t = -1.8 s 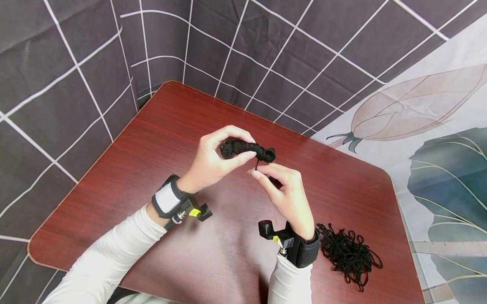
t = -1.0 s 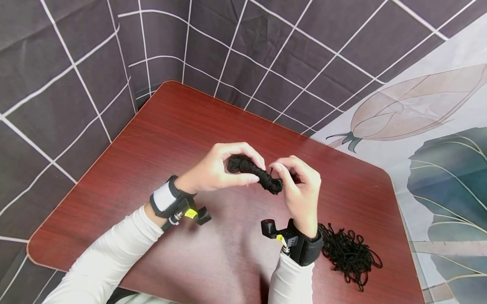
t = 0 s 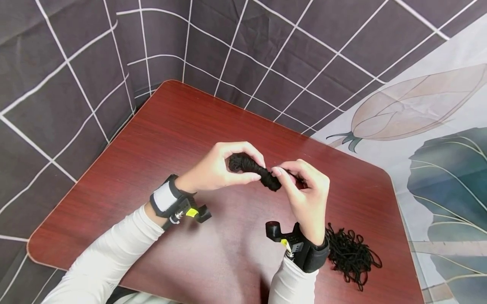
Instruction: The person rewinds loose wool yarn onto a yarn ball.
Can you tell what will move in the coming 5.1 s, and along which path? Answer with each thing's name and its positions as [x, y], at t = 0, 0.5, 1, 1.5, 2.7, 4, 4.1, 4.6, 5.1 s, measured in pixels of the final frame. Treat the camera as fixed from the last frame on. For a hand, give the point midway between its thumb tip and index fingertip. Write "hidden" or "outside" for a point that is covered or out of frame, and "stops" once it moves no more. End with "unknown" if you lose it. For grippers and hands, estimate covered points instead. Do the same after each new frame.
wound black yarn bundle: [254, 171] [248, 151] [250, 162] [253, 164] [254, 168] [252, 158] [250, 151] [253, 165] [254, 161]
left hand: [263, 172] [254, 151] [261, 165] [260, 165] [260, 168] [256, 158] [253, 150] [259, 167] [257, 160]
right hand: [278, 170] [258, 170] [268, 175] [270, 168] [271, 169] [267, 172] [262, 173] [279, 171] [266, 168]

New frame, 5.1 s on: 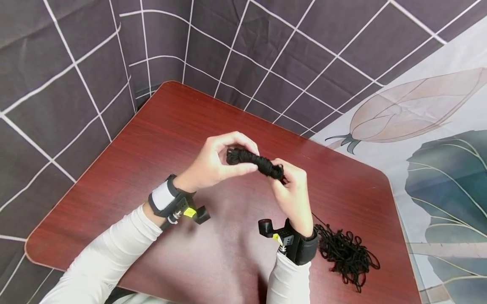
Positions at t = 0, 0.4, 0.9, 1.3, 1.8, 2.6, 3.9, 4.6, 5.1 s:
wound black yarn bundle: [255, 161] [250, 154] [261, 186] [255, 155] [258, 175] [255, 154] [254, 165] [253, 149] [261, 179]
left hand: [258, 161] [257, 155] [263, 185] [256, 156] [263, 176] [257, 155] [262, 168] [256, 149] [263, 179]
right hand: [266, 169] [254, 179] [274, 173] [255, 171] [272, 176] [258, 181] [267, 181] [255, 177] [276, 175]

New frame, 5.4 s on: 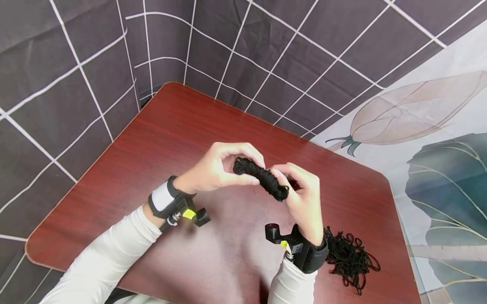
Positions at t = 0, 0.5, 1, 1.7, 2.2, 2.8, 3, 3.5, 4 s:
wound black yarn bundle: [261, 177] [258, 157] [263, 179] [259, 167] [262, 167] [257, 174] [262, 187] [256, 153] [262, 177]
left hand: [263, 175] [260, 159] [264, 179] [266, 170] [264, 167] [265, 178] [264, 187] [256, 154] [265, 179]
right hand: [274, 174] [265, 183] [278, 173] [268, 186] [276, 174] [271, 186] [281, 184] [262, 186] [289, 184]

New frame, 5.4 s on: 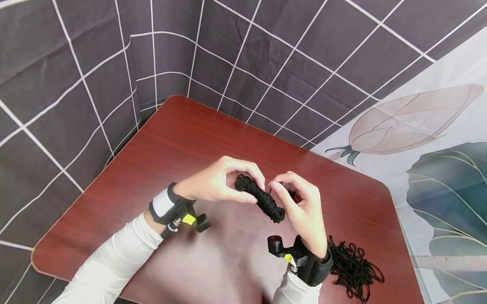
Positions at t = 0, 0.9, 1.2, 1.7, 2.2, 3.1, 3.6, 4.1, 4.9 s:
wound black yarn bundle: [260, 197] [260, 192] [262, 187] [256, 165] [262, 197] [259, 185] [254, 158] [259, 185] [254, 178]
left hand: [261, 195] [263, 192] [262, 186] [259, 166] [263, 196] [260, 184] [254, 160] [260, 185] [260, 181]
right hand: [274, 186] [275, 184] [270, 181] [258, 191] [279, 183] [281, 181] [266, 186] [279, 184] [266, 191]

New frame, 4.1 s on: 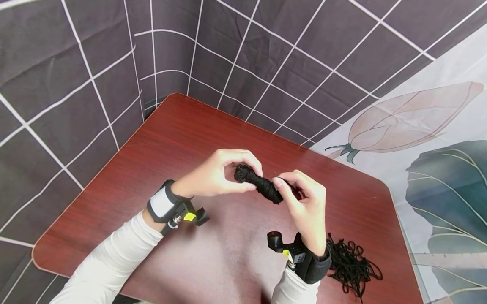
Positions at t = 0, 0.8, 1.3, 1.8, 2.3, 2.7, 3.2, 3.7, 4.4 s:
wound black yarn bundle: [259, 182] [253, 176] [260, 180] [254, 172] [259, 178] [254, 159] [260, 193] [254, 157] [259, 188]
loose black yarn pile: [350, 264] [346, 261] [345, 261] [343, 262] [341, 262] stops
left hand: [259, 182] [259, 179] [259, 179] [260, 175] [258, 177] [255, 160] [261, 193] [253, 158] [259, 188]
right hand: [278, 182] [265, 189] [272, 184] [270, 185] [269, 177] [258, 186] [274, 178] [249, 182] [271, 174]

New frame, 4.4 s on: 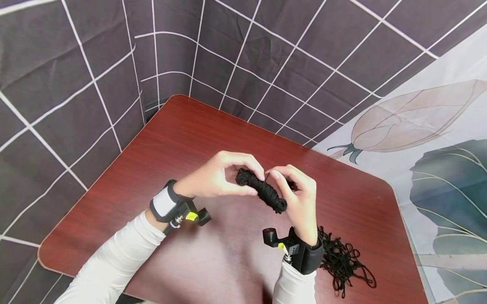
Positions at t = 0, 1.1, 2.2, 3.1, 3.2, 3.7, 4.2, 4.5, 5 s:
wound black yarn bundle: [261, 188] [263, 196] [263, 192] [258, 170] [258, 177] [263, 176] [254, 172] [261, 195] [259, 157]
loose black yarn pile: [339, 259] [333, 259] [333, 259] [323, 257] [320, 255] [319, 256] [280, 231] [281, 227] [274, 224]
left hand: [261, 188] [263, 194] [263, 190] [261, 171] [263, 179] [261, 176] [261, 177] [261, 192] [258, 158]
right hand: [273, 174] [276, 180] [279, 184] [269, 185] [273, 184] [266, 176] [263, 182] [272, 181] [255, 184]

